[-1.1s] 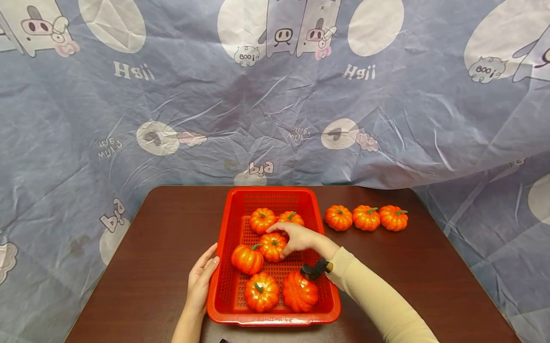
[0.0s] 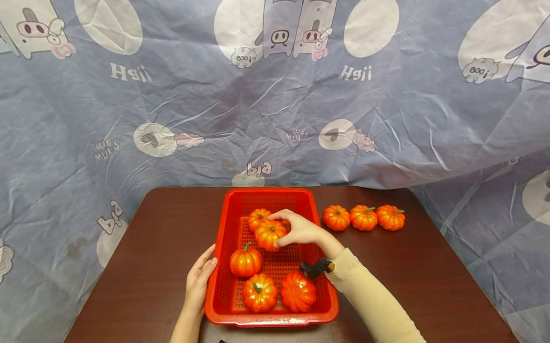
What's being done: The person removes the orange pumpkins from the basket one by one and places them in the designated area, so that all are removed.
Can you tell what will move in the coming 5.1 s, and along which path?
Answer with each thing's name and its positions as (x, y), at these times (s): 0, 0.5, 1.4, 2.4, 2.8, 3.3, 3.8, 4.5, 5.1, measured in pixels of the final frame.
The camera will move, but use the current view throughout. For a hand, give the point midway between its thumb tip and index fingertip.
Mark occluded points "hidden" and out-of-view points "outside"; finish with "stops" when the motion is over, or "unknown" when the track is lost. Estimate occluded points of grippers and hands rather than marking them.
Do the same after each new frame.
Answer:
small orange pumpkin: (270, 235) (283, 219) (337, 212) (347, 237) (346, 242) stops
right hand: (277, 232) (291, 215) (346, 209) (355, 235) (354, 240) (353, 242) (353, 240) (356, 220) (334, 203)

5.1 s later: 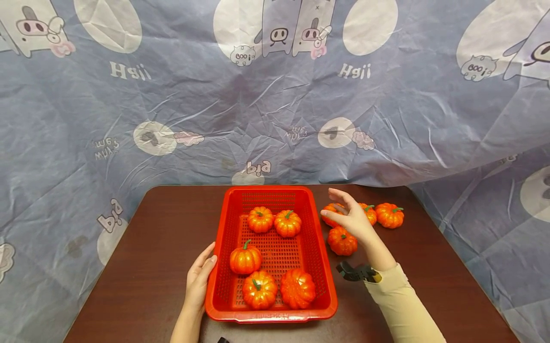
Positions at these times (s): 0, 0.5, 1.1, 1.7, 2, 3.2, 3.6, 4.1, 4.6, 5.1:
small orange pumpkin: (260, 219) (260, 219) (260, 219) (260, 219) (260, 219) (258, 221) (259, 222) (253, 218) (257, 210) (277, 206)
right hand: (333, 201) (303, 199) (276, 201) (266, 205) (263, 208) (263, 219) (263, 220) (259, 216) (263, 206) (284, 203)

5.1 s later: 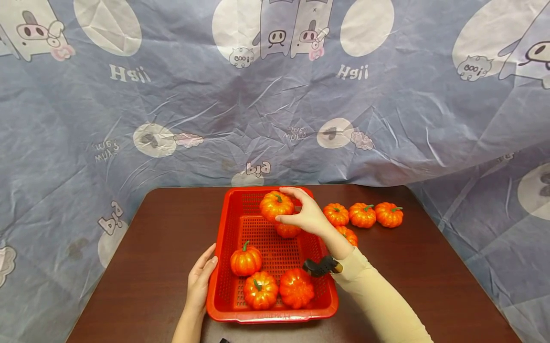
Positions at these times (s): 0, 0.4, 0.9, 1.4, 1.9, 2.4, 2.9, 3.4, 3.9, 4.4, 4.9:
small orange pumpkin: (277, 207) (298, 207) (333, 211) (367, 216) (382, 223) (380, 233) (377, 237) stops
right hand: (284, 203) (305, 204) (342, 208) (376, 212) (392, 221) (389, 230) (386, 235) (384, 236) (386, 233) (392, 213) (374, 192)

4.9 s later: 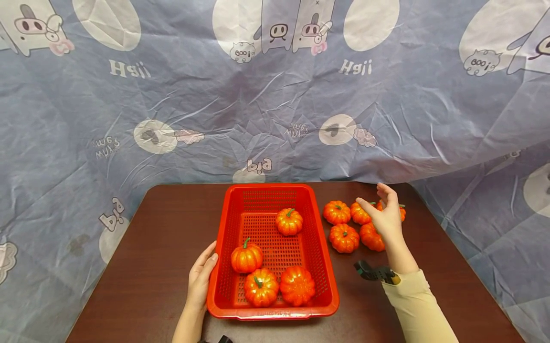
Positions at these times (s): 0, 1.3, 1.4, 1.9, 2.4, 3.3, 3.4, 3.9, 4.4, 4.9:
small orange pumpkin with long green stem: (247, 258) (247, 258) (247, 258) (247, 258) (247, 258) (247, 258) (246, 259) (246, 257) (251, 237) (262, 222)
right hand: (377, 190) (285, 197) (280, 200) (266, 215) (259, 227) (255, 246) (255, 248) (254, 251) (261, 232) (271, 218)

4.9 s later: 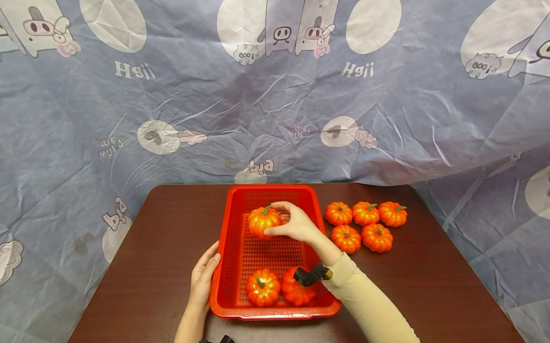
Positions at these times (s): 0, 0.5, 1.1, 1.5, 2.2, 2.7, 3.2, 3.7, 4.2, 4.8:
small orange pumpkin with long green stem: (265, 222) (290, 211) (335, 204) (358, 204) (400, 215) (412, 225) (409, 233) (408, 236) stops
right hand: (274, 218) (301, 207) (346, 201) (372, 202) (414, 213) (424, 224) (423, 232) (421, 235) (421, 236) (427, 219)

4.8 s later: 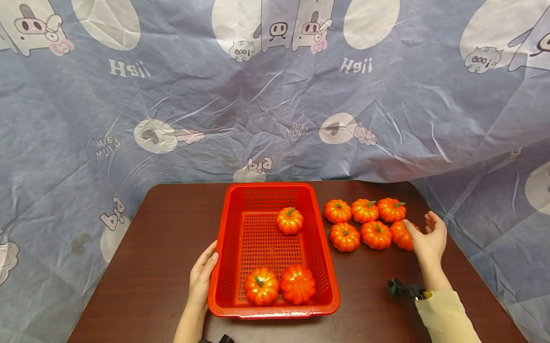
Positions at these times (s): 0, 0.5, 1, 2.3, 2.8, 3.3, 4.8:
right hand: (426, 216) (404, 199) (372, 192) (295, 209) (274, 236) (267, 250) (269, 279)

